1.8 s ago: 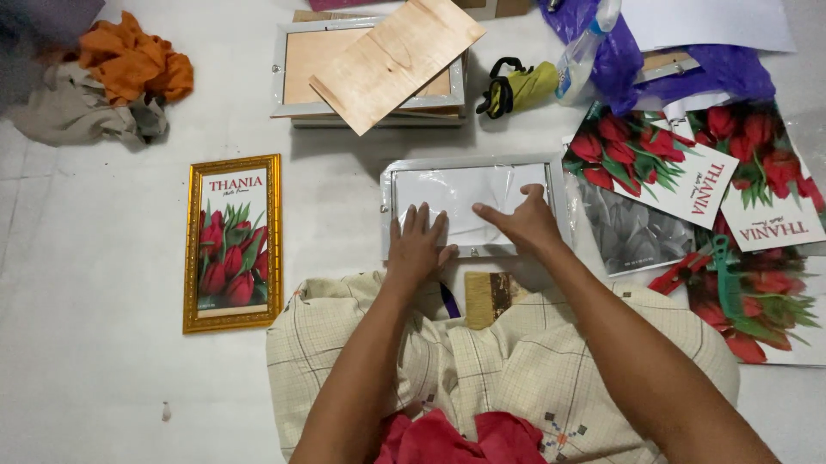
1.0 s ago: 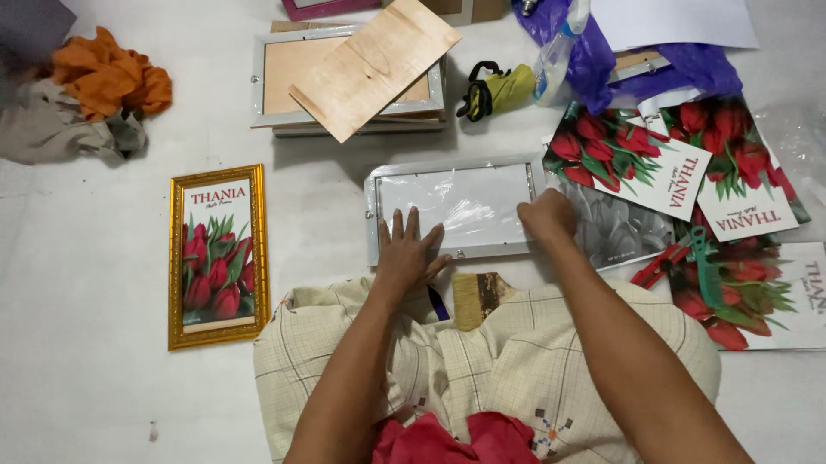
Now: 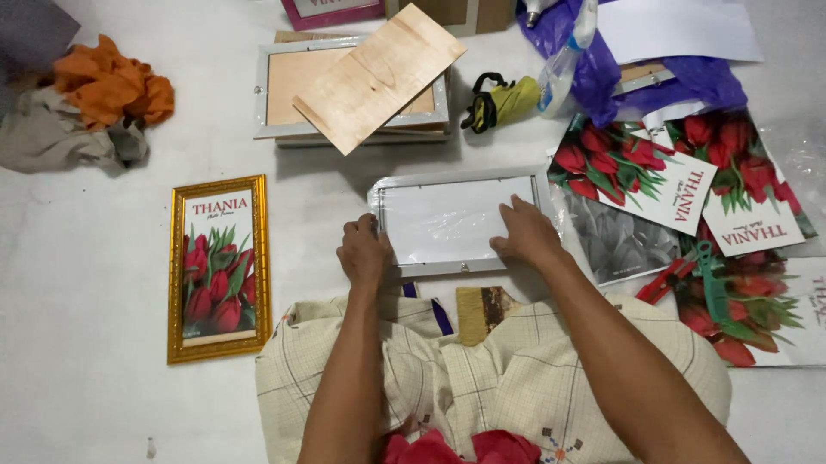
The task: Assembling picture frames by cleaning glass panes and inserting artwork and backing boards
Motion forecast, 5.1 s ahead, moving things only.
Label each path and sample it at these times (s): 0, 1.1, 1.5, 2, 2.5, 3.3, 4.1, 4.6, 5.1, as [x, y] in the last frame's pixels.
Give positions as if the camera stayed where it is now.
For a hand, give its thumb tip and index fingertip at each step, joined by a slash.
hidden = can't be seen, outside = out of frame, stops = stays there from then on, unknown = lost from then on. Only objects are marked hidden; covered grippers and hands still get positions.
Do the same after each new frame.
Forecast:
light plywood backing board: [379, 79] [379, 79] [379, 79] [379, 79] [379, 79] [379, 79] [377, 81] [389, 86] [411, 196]
left hand: [384, 233]/[375, 218] [404, 257]/[376, 225] [405, 263]/[373, 229] [404, 256]/[374, 228] [416, 252]/[386, 229] [420, 256]/[381, 228] [351, 147]/[335, 159] [307, 154]/[316, 154] [319, 237]/[324, 232]
right hand: [497, 238]/[503, 205] [486, 252]/[492, 215] [499, 250]/[508, 216] [499, 246]/[510, 213] [497, 241]/[506, 212] [497, 239]/[508, 212] [498, 242]/[510, 214] [504, 236]/[513, 215] [526, 196]/[521, 190]

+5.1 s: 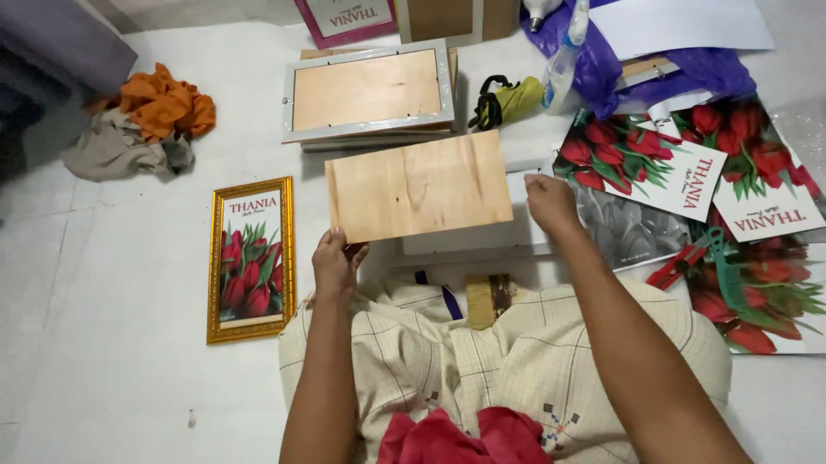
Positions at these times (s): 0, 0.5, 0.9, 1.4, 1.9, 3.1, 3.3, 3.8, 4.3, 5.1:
light plywood backing board: [418, 187] [424, 210] [427, 215] [427, 212] [437, 214] [456, 216] stops
left hand: [335, 229]/[340, 225] [353, 237]/[353, 228] [365, 249]/[362, 235] [371, 242]/[350, 230] [380, 245]/[365, 234] [400, 251]/[386, 252] [400, 251]/[388, 256] [399, 257]/[389, 239] [399, 249]/[389, 251] [396, 233]/[390, 200]
right hand: [528, 186]/[525, 182] [499, 227]/[504, 205] [503, 230]/[503, 219] [503, 231]/[507, 210] [507, 229]/[516, 211] [512, 233]/[535, 222] [512, 231]/[536, 221] [511, 232]/[535, 214] [497, 226]/[523, 202] [503, 227]/[524, 202]

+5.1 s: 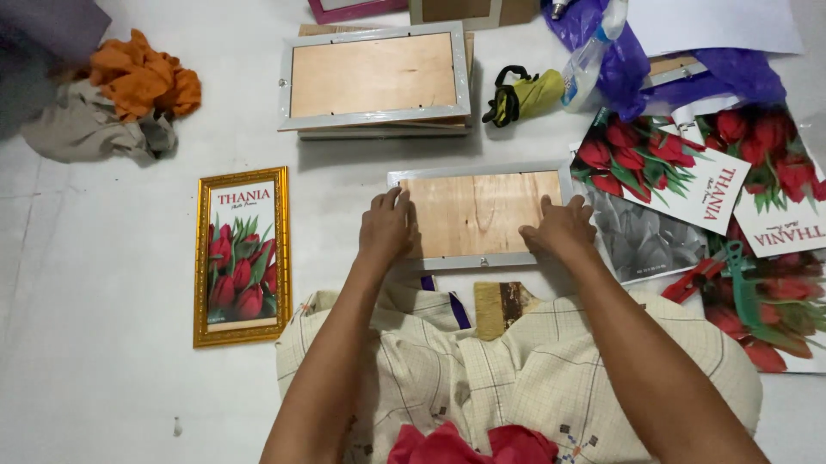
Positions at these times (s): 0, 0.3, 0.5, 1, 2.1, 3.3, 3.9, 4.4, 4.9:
left hand: [411, 228]/[405, 194] [421, 238]/[416, 176] [422, 238]/[416, 179] [412, 184]/[412, 176] [429, 187]/[423, 179] [417, 203]/[410, 183] [417, 269]/[403, 250] [415, 260]/[400, 249] [403, 249]/[392, 233]
right hand: [524, 226]/[547, 200] [524, 228]/[545, 201] [523, 227]/[547, 200] [527, 231]/[551, 203] [528, 236]/[551, 211] [529, 233]/[550, 206] [511, 260]/[529, 215] [518, 249]/[532, 221] [573, 233]/[568, 217]

